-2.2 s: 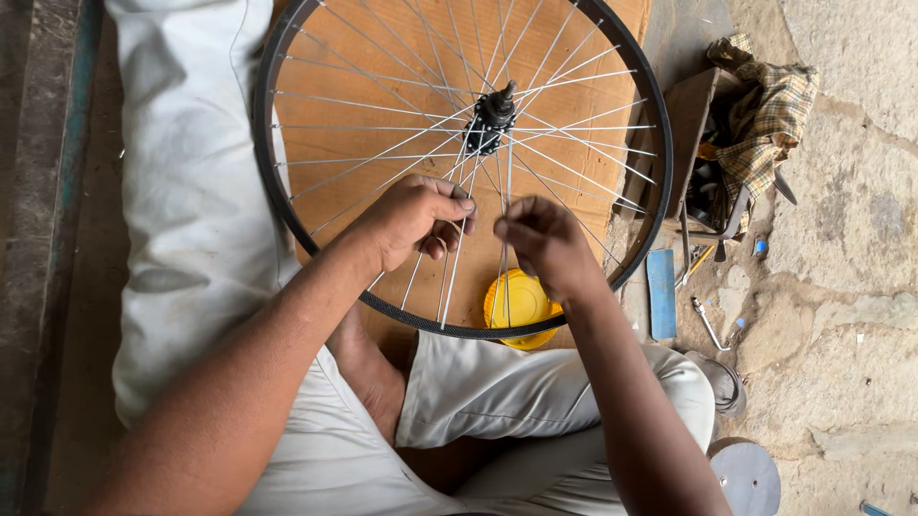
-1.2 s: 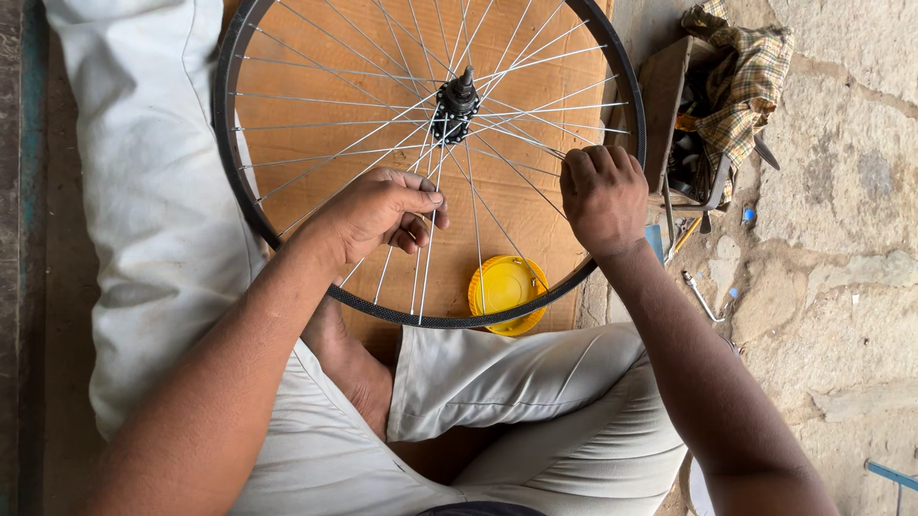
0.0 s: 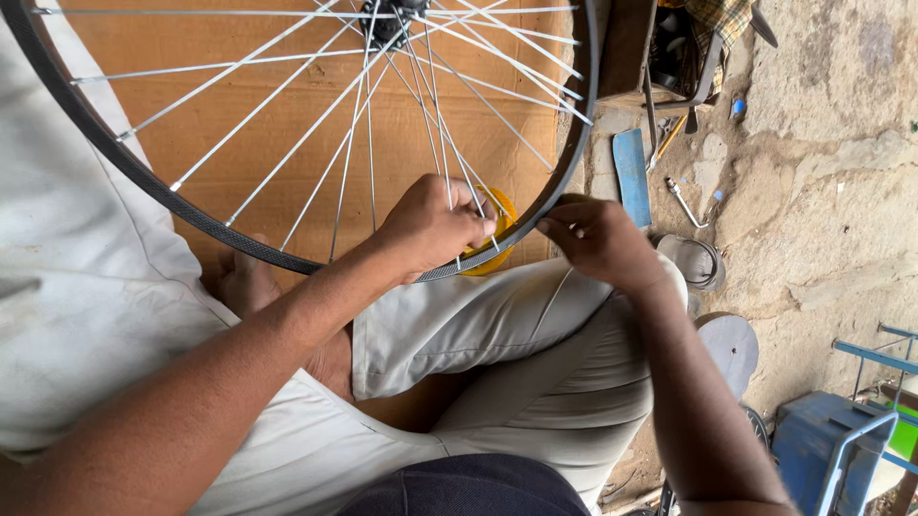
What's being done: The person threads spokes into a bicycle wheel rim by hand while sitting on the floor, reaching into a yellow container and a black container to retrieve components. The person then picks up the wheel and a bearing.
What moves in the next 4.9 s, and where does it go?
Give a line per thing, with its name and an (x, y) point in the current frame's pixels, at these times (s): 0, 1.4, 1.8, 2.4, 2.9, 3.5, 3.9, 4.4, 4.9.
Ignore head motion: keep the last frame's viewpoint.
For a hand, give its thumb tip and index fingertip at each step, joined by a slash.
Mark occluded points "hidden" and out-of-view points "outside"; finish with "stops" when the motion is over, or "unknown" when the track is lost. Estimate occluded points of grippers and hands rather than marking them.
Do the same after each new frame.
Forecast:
black-rimmed spoked bicycle wheel: (380, 26) (360, 14) (365, 9) stops
left hand: (492, 230)/(491, 229) (522, 179)/(508, 174) (519, 178)/(509, 173) (517, 177)/(509, 175) (518, 175)/(511, 177) (518, 176)/(514, 176) (520, 180)/(512, 172) (515, 194)/(511, 168) (511, 188)/(504, 165)
right hand: (545, 225)/(548, 221) (549, 219)/(544, 213) (543, 219)/(540, 206) (540, 216)/(541, 205) (536, 218)/(540, 209) (540, 217)/(543, 211) (542, 215)/(542, 213) (539, 216)/(542, 210) (546, 214)/(555, 197)

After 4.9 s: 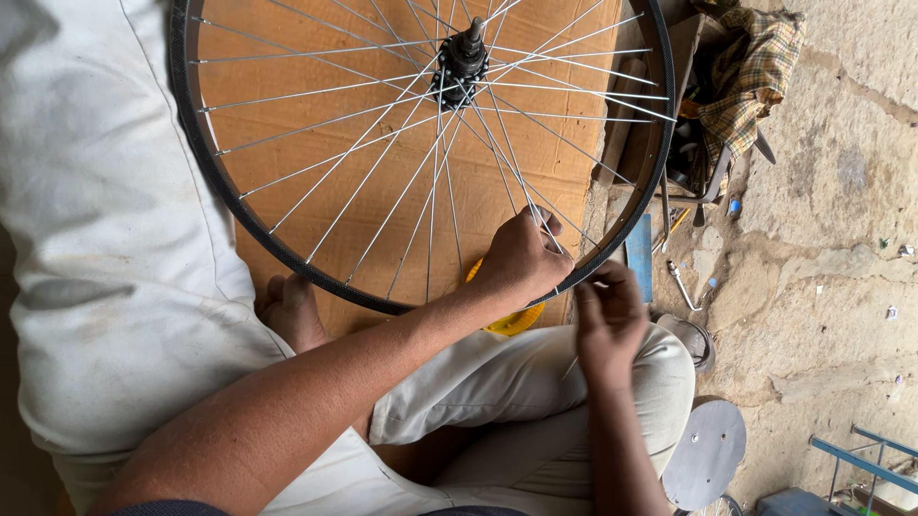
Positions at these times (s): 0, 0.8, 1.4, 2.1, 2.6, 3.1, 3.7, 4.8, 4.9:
left hand: (557, 254)/(550, 232) (563, 264)/(551, 241) (554, 268)/(542, 245) (554, 273)/(543, 248) (546, 259)/(540, 240) (557, 269)/(546, 242) (558, 249)/(546, 221) (565, 262)/(547, 227) (564, 261)/(547, 226)
right hand: (584, 282)/(595, 268) (671, 53)/(666, 23) (699, 97)/(651, 89) (694, 5)/(675, 22) unknown

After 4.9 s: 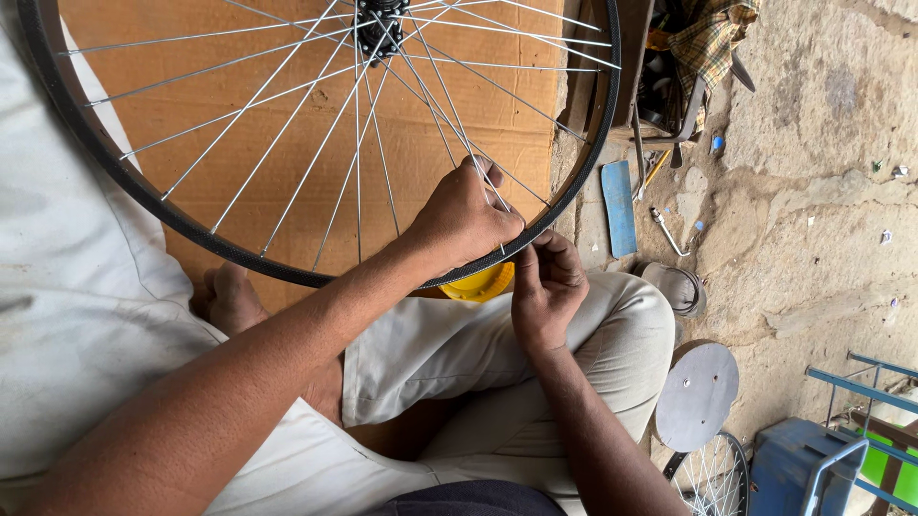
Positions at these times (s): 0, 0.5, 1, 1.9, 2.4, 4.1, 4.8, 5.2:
black-rimmed spoked bicycle wheel: (372, 32) (369, 29) (370, 28) (349, 12) (352, 24) outside outside outside
left hand: (512, 218)/(493, 182) (474, 202)/(435, 197) (483, 184)/(462, 178) (481, 187)/(460, 173) (479, 188)/(460, 173) (500, 177)/(481, 190) (511, 197)/(491, 179) (505, 195)/(488, 179)
right hand: (523, 248)/(528, 236) (533, 220)/(531, 214) (506, 240)/(500, 224) (507, 233)/(497, 215) (504, 224)/(486, 212) unknown

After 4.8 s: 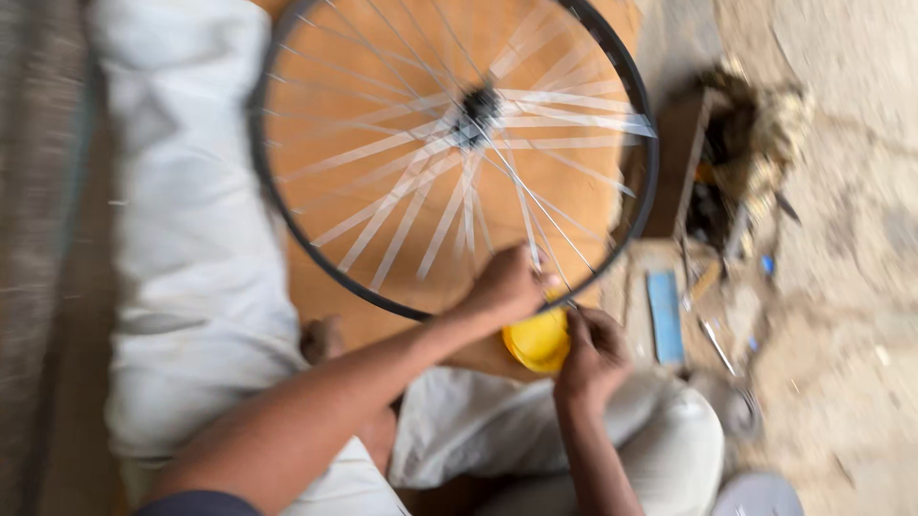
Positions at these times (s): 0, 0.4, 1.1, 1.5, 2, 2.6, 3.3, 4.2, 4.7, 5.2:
black-rimmed spoked bicycle wheel: (468, 120) (467, 114) (468, 113) (476, 114) (473, 111) (477, 109) (480, 113) (474, 106) (491, 115) (486, 127)
left hand: (557, 277)/(541, 261) (553, 275)/(539, 260) (552, 277)/(537, 259) (549, 290)/(541, 283) (547, 293)/(525, 293) (547, 293)/(519, 297) (539, 299)/(521, 298) (529, 297)/(511, 299) (543, 253)/(536, 251) (523, 211)/(516, 225)
right hand: (573, 314)/(579, 312) (550, 316)/(555, 315) (546, 313)/(554, 312) (543, 312)/(545, 305) (537, 313)/(539, 308) (533, 314)/(535, 310) (559, 310)/(558, 310) (551, 306)/(553, 306) (603, 270)/(609, 263) (518, 251)/(524, 244)

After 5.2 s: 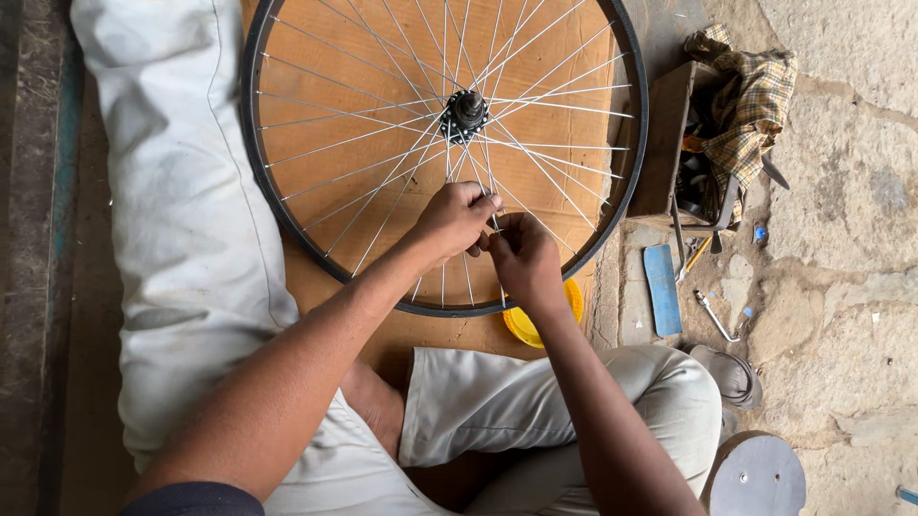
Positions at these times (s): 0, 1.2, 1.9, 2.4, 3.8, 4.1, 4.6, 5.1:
black-rimmed spoked bicycle wheel: (458, 118) (437, 119) (415, 116) (417, 118) (412, 136) (415, 137) (428, 211) (440, 217)
left hand: (501, 198)/(496, 213) (529, 252)/(537, 241) (537, 242)/(541, 244) (537, 241)/(538, 248) (533, 258)/(526, 240) (528, 261)/(524, 243) (497, 257)/(479, 242) (480, 281)/(466, 263)
right hand: (499, 237)/(504, 230) (556, 294)/(546, 281) (552, 298)/(546, 293) (550, 295)/(548, 291) (547, 278)/(558, 277) (546, 279)/(559, 275) (512, 280)/(515, 271) (582, 321)/(588, 299)

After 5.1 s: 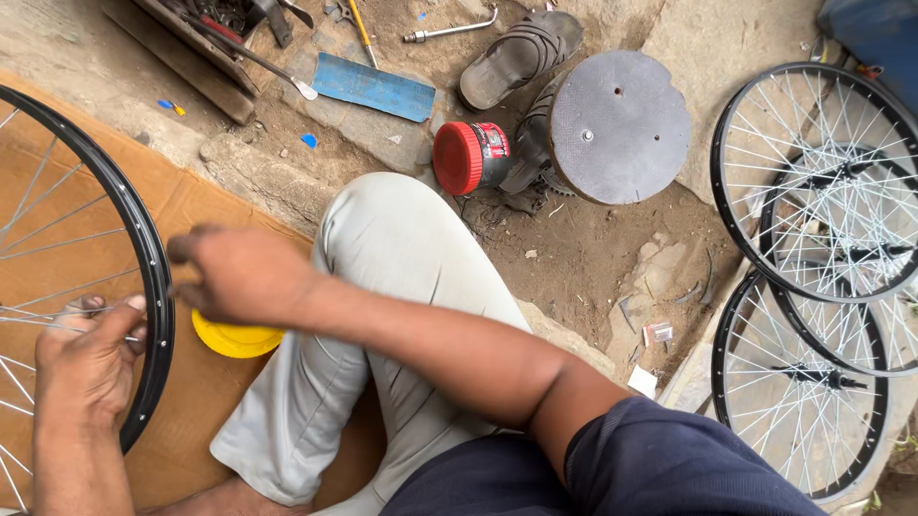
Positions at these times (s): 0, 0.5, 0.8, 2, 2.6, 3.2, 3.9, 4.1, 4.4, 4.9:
black-rimmed spoked bicycle wheel: (36, 287) outside outside outside stops
black plastic jar: (491, 153) (508, 154) (498, 158) outside outside outside outside outside outside outside
red jar lid: (456, 158) (480, 158) (487, 149) outside outside outside stops
left hand: (136, 304)/(104, 302) (147, 264)/(109, 257) (128, 252)/(85, 237) outside/(184, 487) outside outside outside outside outside outside
right hand: (185, 283)/(183, 251) (485, 172)/(532, 136) (508, 153)/(540, 139) outside/(214, 503) outside outside outside outside outside outside

